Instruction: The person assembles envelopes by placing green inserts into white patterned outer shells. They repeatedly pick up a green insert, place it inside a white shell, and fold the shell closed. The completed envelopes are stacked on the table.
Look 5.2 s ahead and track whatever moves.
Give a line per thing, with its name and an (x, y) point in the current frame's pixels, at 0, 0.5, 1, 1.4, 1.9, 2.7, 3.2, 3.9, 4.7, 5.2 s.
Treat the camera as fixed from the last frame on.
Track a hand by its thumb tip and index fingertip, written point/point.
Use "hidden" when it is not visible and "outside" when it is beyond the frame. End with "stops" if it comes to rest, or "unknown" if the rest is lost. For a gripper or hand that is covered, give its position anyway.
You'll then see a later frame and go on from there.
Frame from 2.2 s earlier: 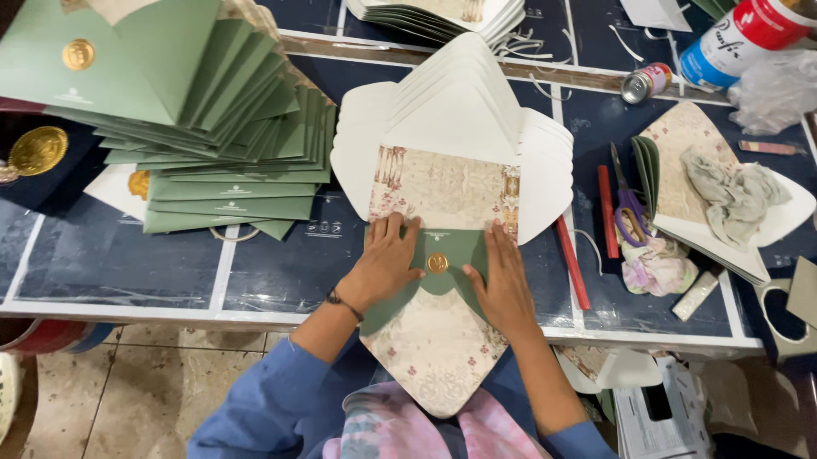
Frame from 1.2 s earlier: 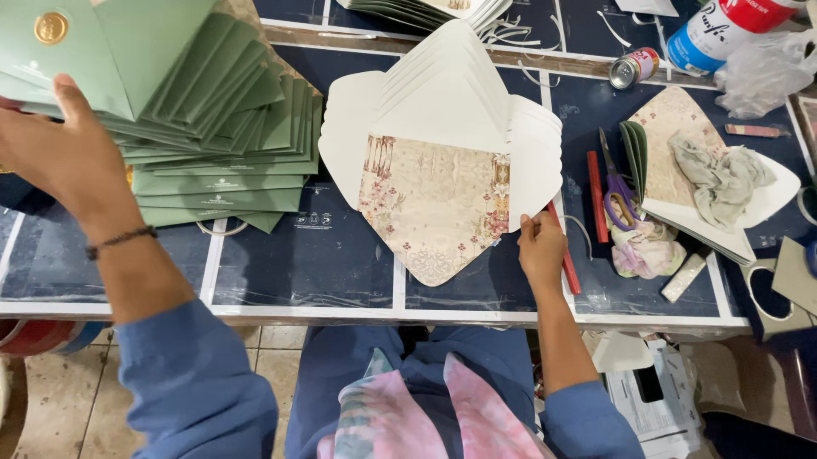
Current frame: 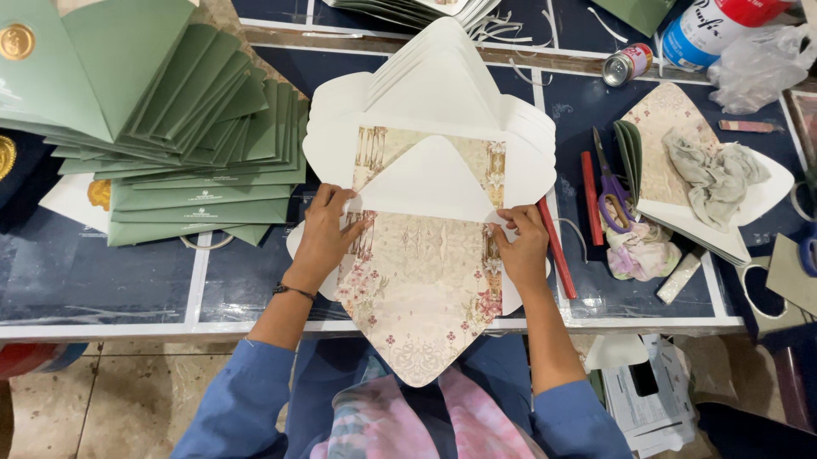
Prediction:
green envelope with floral lining and gold seal: (425, 263) (423, 263) (423, 266) (422, 278) (423, 279) (421, 278) (421, 283) (423, 281) (77, 56) (66, 59)
green envelope with floral lining and gold seal: (434, 130) (434, 130) (434, 130) (434, 130) (434, 130) (434, 130) (434, 130) (434, 130) (434, 130) (428, 185)
left hand: (368, 221)/(354, 199) (360, 224)/(353, 200) (333, 251)/(316, 191) (378, 269)/(357, 214) (398, 286)/(381, 244) (380, 285)/(384, 238) (433, 249)/(439, 218) (414, 266)/(393, 220) (31, 45)/outside unknown
right hand: (492, 229)/(499, 214) (490, 225)/(494, 217) (520, 254)/(543, 220) (461, 278)/(477, 240) (442, 286)/(464, 255) (397, 320)/(401, 265) (397, 318)/(400, 267) (427, 265)/(454, 223) (515, 246)/(519, 233) (518, 206)/(514, 224)

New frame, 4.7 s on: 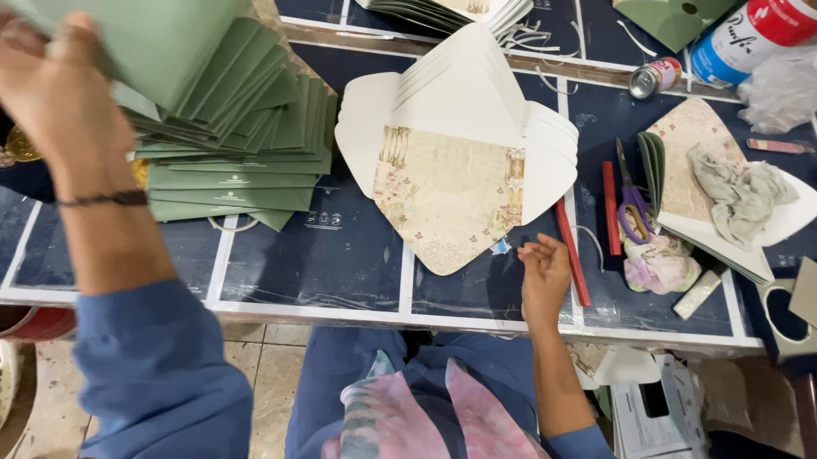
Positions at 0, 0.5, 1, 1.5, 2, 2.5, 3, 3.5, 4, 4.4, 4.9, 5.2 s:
green envelope with floral lining and gold seal: (134, 38) (125, 39) (114, 41) stops
green envelope with floral lining and gold seal: (451, 181) (452, 180) (440, 274) (439, 280) stops
right hand: (532, 248)/(538, 236) (539, 210)/(533, 228) (539, 316)/(533, 336) (508, 245)/(516, 228) (508, 245)/(512, 235) (542, 276)/(565, 256) (460, 289)/(478, 260) (462, 288)/(479, 260) (459, 289)/(478, 264) (409, 323)/(419, 265) (412, 321)/(417, 269) (413, 335)/(425, 289)

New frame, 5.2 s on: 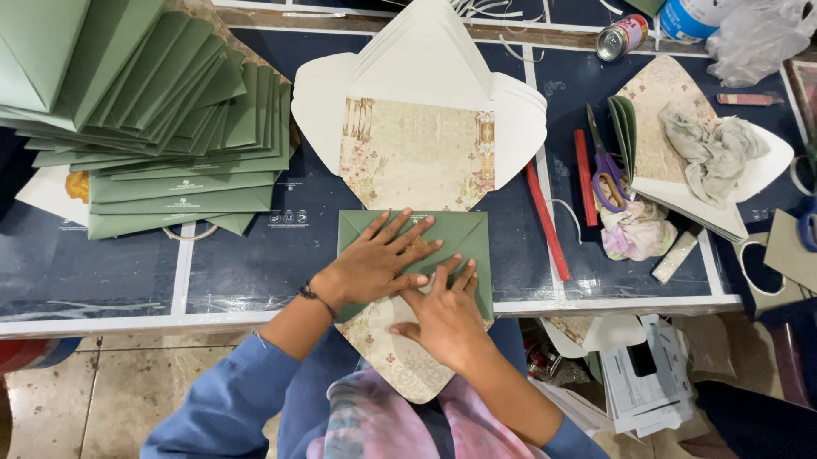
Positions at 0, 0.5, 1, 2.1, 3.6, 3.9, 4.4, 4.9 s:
green envelope with floral lining and gold seal: (414, 274) (415, 277) (415, 292) outside stops
green envelope with floral lining and gold seal: (419, 150) (419, 150) (419, 150) (407, 153) (402, 270) (401, 271) (392, 273) (398, 270)
left hand: (429, 281)/(441, 242) (411, 261)/(388, 217) (382, 249)/(373, 230) outside (354, 229)/(337, 208) (352, 229)/(338, 211) (302, 263)/(286, 236) (388, 277)/(371, 238)
right hand: (392, 331)/(401, 282) (416, 261)/(437, 219) (515, 247)/(515, 225) (513, 168)/(514, 189) (483, 225)/(488, 212) (483, 226)/(486, 214) (519, 255)/(549, 220) (434, 281)/(449, 248)

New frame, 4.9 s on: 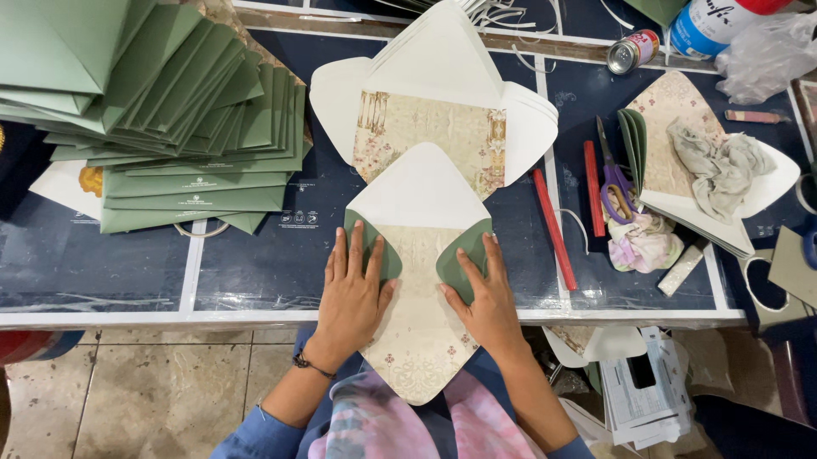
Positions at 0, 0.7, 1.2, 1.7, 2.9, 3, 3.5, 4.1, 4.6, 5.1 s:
green envelope with floral lining and gold seal: (419, 275) (419, 275) (421, 277) (417, 278) (422, 295) (415, 261) (23, 29) (17, 31) (41, 46) (41, 46)
green envelope with floral lining and gold seal: (430, 135) (430, 135) (430, 135) (430, 135) (430, 135) (430, 135) (430, 135) (430, 145) (423, 266) (423, 271)
left hand: (396, 280)/(380, 241) (387, 281)/(382, 244) (390, 284)/(385, 242) (429, 231)/(432, 197) (390, 252)/(387, 222) (363, 225)/(361, 204) (24, 58)/outside (14, 80)/outside (183, 165)/(162, 147) (356, 227)/(346, 204)
right hand: (442, 285)/(458, 253) (441, 286)/(453, 258) (395, 325)/(398, 265) (398, 320)/(399, 266) (508, 252)/(510, 217) (538, 244)/(523, 219) (509, 239)/(511, 226) (521, 173)/(520, 189) (525, 295)/(524, 314) (505, 238)/(508, 216)

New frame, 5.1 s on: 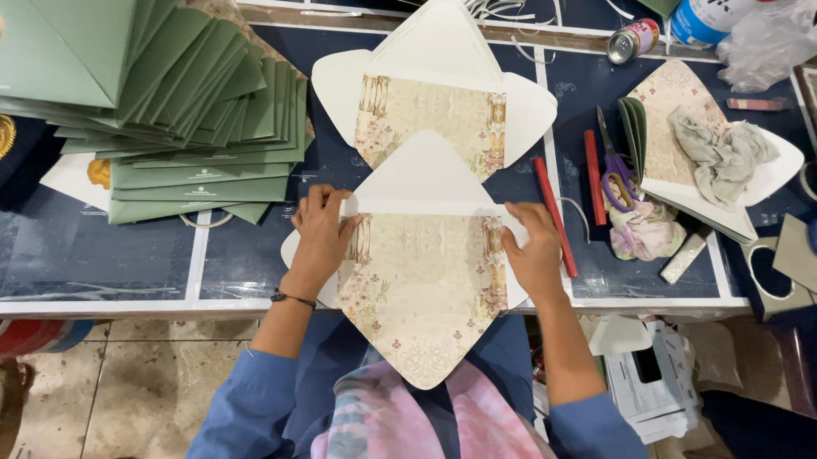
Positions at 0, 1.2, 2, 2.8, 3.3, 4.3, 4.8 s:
green envelope with floral lining and gold seal: (424, 261) (421, 263) (418, 262) (417, 264) (418, 263) (417, 267) (424, 282)
left hand: (357, 220)/(348, 197) (341, 239)/(335, 205) (388, 276)/(381, 233) (381, 275)/(382, 231) (390, 198)/(376, 164) (398, 252)/(380, 207) (414, 245)/(410, 212)
right hand: (506, 229)/(508, 207) (500, 239)/(505, 212) (438, 272)/(464, 238) (397, 301)/(407, 241) (393, 306)/(393, 251) (429, 249)/(456, 211) (539, 233)/(524, 213)

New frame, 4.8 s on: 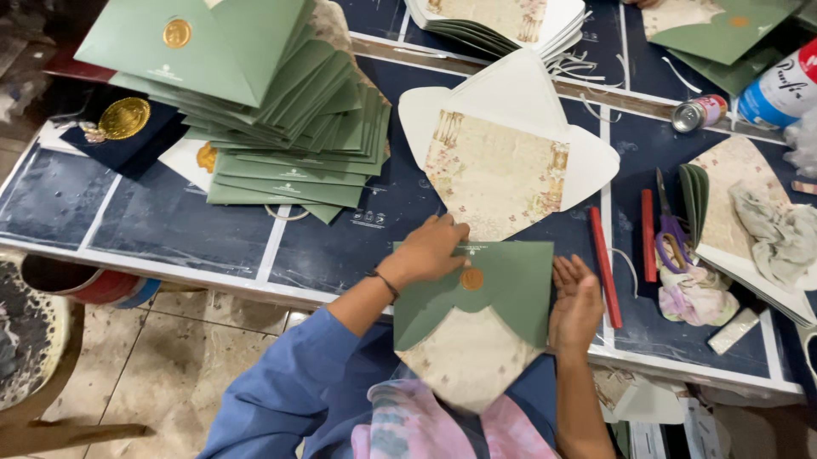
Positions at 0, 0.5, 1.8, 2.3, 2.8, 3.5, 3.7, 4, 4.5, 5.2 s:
green envelope with floral lining and gold seal: (472, 303) (184, 18) hidden hidden hidden hidden hidden hidden hidden hidden
bunch of green envelopes: (262, 87) (262, 87) (256, 84) (271, 95) (272, 121) (470, 258) (470, 270) (480, 269) (461, 260) (477, 272)
left hand: (464, 268)/(464, 237) outside (215, 85)/(194, 98) (232, 94)/(205, 104) (215, 125)/(194, 110) (402, 293)/(391, 169) (410, 293)/(397, 183) (426, 289)/(407, 188) (421, 260)/(400, 185) (431, 290)/(425, 239)
right hand: (588, 277)/(574, 257) (586, 271)/(576, 259) (353, 80)/(386, 90) (334, 78)/(353, 100) (341, 139)/(350, 115) (530, 328)/(553, 269) (518, 316)/(544, 266) (534, 324)/(548, 294) (503, 308)/(532, 286) (508, 329)/(522, 310)

